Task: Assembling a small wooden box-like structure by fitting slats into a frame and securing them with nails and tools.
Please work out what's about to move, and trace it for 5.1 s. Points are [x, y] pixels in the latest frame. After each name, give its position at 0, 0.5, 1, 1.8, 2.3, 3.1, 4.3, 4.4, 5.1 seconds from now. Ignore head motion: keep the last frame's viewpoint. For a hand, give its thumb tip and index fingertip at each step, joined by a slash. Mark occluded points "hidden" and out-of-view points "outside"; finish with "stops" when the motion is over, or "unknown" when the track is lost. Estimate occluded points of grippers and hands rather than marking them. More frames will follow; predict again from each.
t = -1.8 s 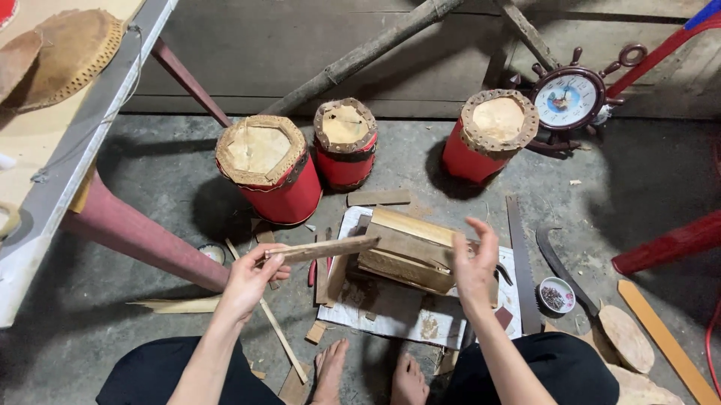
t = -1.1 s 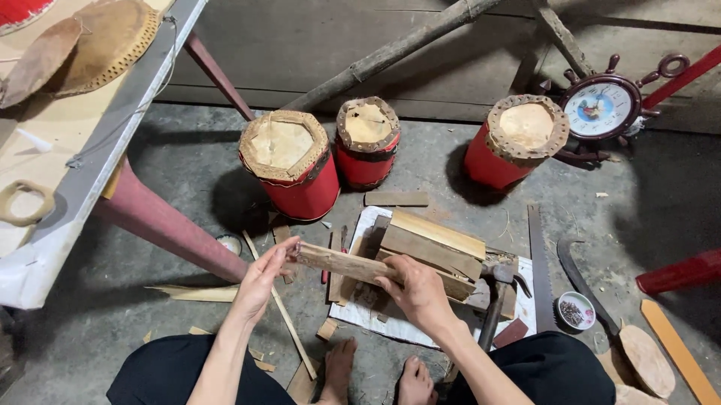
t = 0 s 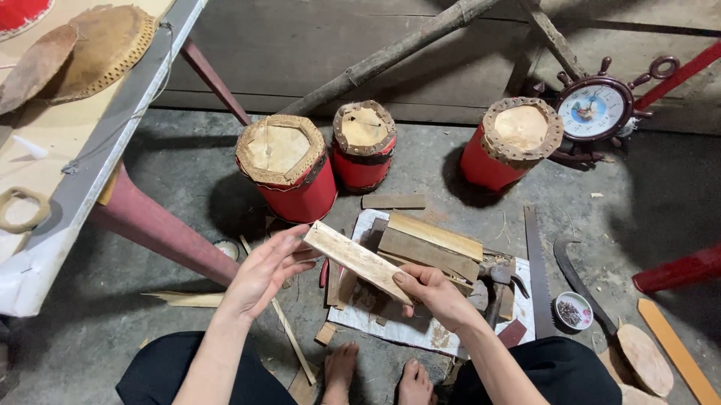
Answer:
pale wooden slat: [358, 262] [384, 256] [393, 269] [352, 227] [337, 213] [397, 202] [404, 199] [402, 197] [391, 197]
left hand: [292, 238]/[307, 226] [334, 248]/[336, 227] [347, 250]/[369, 263] [323, 238]/[351, 245] [334, 250]/[347, 232] [400, 245]/[406, 218] [411, 240]/[415, 213] [408, 242]/[411, 212] [400, 241]/[403, 211]
right hand: [395, 276]/[386, 282] [433, 275]/[429, 264] [454, 253]/[445, 239] [404, 219]/[392, 207] [373, 326]/[359, 310] outside outside outside [514, 375]/[526, 352]

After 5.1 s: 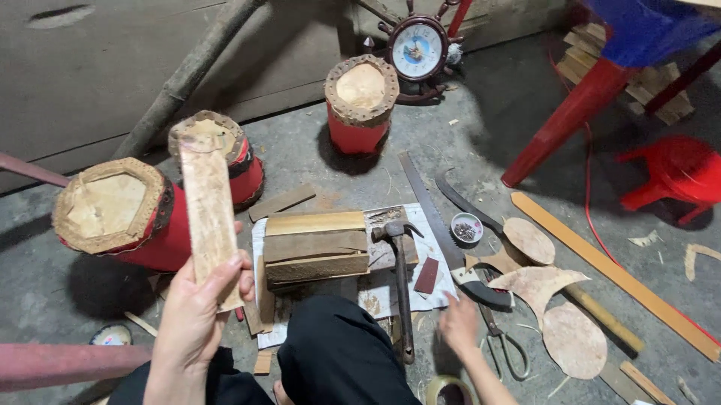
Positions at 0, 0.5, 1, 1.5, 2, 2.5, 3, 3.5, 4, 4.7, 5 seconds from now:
pale wooden slat: [211, 223] [210, 222] [189, 224] [121, 214] [103, 234] [115, 240] [87, 246] [91, 248] [92, 246] [88, 246] [102, 244]
red-handled pliers: [239, 313] [239, 313] [239, 313] [239, 313] [239, 313] [239, 313] [239, 313] [239, 313] [233, 324] [226, 337] [224, 342]
dark red sandpaper piece: [427, 276] [432, 276] [441, 286] [434, 335] hidden hidden hidden hidden hidden hidden hidden
left hand: [236, 263]/[238, 228] [236, 260]/[237, 227] [219, 263]/[220, 228] [117, 241]/[151, 224] [117, 280]/[144, 247] [134, 301]/[146, 258] [108, 292]/[126, 249] [102, 288]/[131, 250] [106, 286]/[132, 249] [96, 282]/[129, 251] [110, 282]/[144, 256]
right hand: [444, 313]/[445, 289] [418, 307]/[419, 277] [434, 320]/[442, 298] [436, 301]/[435, 280] [268, 394]/[275, 382] [231, 344]/[231, 344] [228, 346]/[226, 348] [278, 352]/[275, 355] [285, 334]/[280, 338] [209, 341]/[201, 346] [215, 352]/[210, 338]

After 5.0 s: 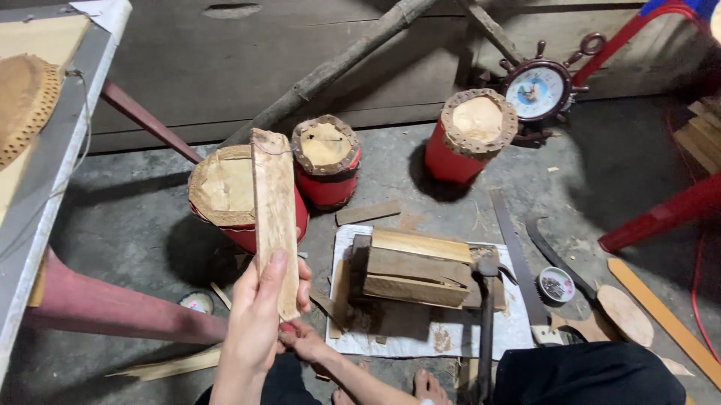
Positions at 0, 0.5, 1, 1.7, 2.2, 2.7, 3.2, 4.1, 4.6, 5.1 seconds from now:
pale wooden slat: [275, 223] [306, 225] [298, 224] [302, 225] [375, 191] [398, 192] [391, 196] [254, 222] [237, 229] [239, 228]
red-handled pliers: [288, 327] [281, 330] [294, 324] [396, 323] [456, 245] [427, 256] [428, 254] [323, 260] [310, 266] [312, 268]
wooden slatted drum shell: [418, 269] [418, 269] [418, 269] [418, 269] [418, 269] [418, 269] [418, 269] [412, 259] [414, 254] [413, 248]
left hand: [280, 259]/[299, 240] [283, 244]/[320, 231] [277, 246]/[314, 231] [330, 273]/[321, 245] [427, 253]/[399, 202] [426, 237]/[414, 208] [423, 231]/[414, 218] [299, 243]/[281, 235] [284, 248]/[265, 241] [286, 249]/[268, 240]
right hand: [282, 336]/[278, 321] [272, 340]/[265, 336] [292, 343]/[281, 333] [434, 356]/[420, 363] [524, 267]/[496, 279] [489, 260]/[470, 279] [447, 280]/[466, 234] [417, 299]/[414, 245] [424, 282]/[419, 230] [425, 264]/[420, 218]

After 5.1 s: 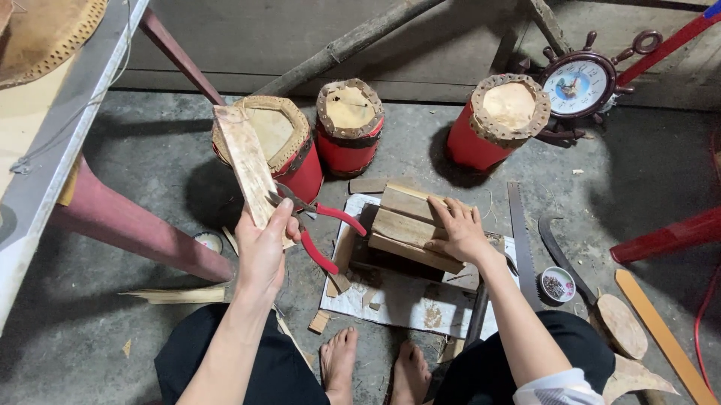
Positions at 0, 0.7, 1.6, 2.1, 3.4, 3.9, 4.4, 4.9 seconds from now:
pale wooden slat: [249, 172] [266, 174] [277, 177] [281, 174] [294, 221] [281, 263] [288, 267] [288, 267]
red-handled pliers: [315, 225] [329, 226] [337, 229] [340, 227] [289, 286] [246, 321] [267, 296] [267, 296]
wooden slatted drum shell: [419, 227] [418, 222] [425, 204] stops
left hand: [292, 200]/[276, 190] [300, 201]/[283, 193] [303, 204]/[287, 199] [305, 202]/[290, 198] [292, 255]/[283, 244] [279, 283]/[267, 265] [390, 197]/[381, 182] [389, 200]/[385, 184]
right hand: [428, 245]/[430, 198] [424, 232]/[431, 191] [458, 192]/[458, 184] [475, 195]/[465, 193] [465, 210]/[465, 221] [467, 212]/[467, 225] [466, 215]/[462, 222] [469, 208]/[471, 216]

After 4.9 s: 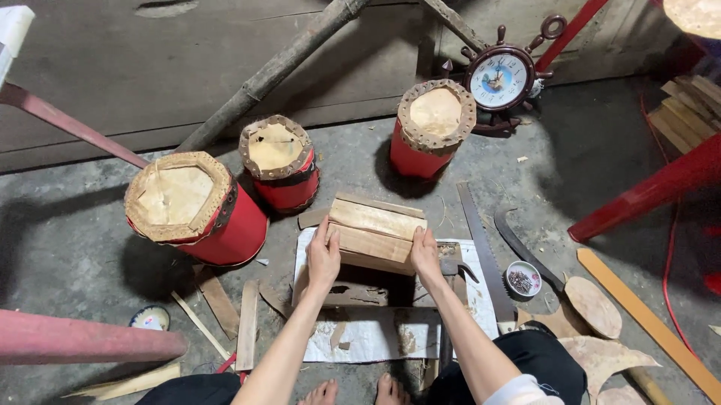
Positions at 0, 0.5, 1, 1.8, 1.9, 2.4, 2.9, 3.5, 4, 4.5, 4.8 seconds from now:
left hand: [336, 234]/[329, 217] [339, 235]/[331, 219] [337, 220]/[333, 215] [334, 219]/[337, 215] [334, 219]/[336, 215] [330, 219]/[337, 215] [324, 214]/[334, 217] [326, 215]/[338, 223] [328, 215]/[339, 222] [329, 202]/[339, 219] [331, 205]/[337, 223]
right hand: [418, 224]/[425, 230] [418, 224]/[426, 229] [418, 224]/[422, 229] [416, 221]/[424, 228] [415, 221]/[425, 227] [415, 221]/[421, 226] [449, 229]/[421, 230] [433, 222]/[425, 240] [433, 220]/[425, 240] [434, 223]/[424, 239] [440, 223]/[423, 236]

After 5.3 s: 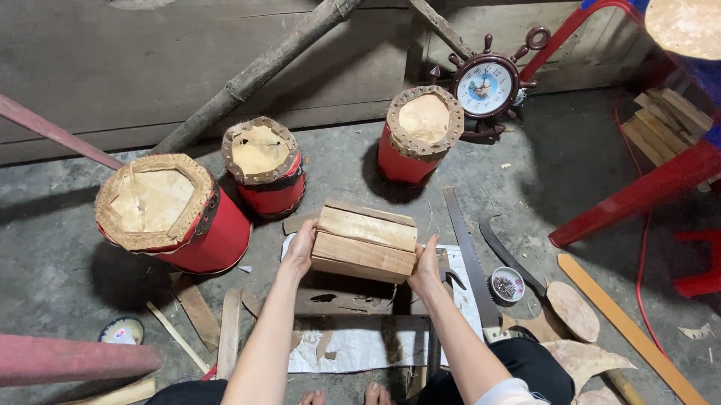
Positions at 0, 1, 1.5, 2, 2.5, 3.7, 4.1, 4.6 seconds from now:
wooden slatted drum shell: [365, 241] [365, 244] [367, 241] [370, 263] stops
left hand: [317, 214]/[332, 221] [321, 215]/[323, 227] [323, 209]/[328, 221] [318, 237]/[323, 248] [323, 234]/[328, 248] [319, 239]/[320, 246] [320, 236]/[319, 246] [307, 235]/[322, 235]
right hand: [441, 235]/[404, 238] [426, 230]/[411, 240] [426, 224]/[409, 231] [426, 240]/[413, 248] [427, 243]/[409, 250] [422, 241]/[415, 255] [422, 242]/[413, 254] [437, 241]/[413, 253]

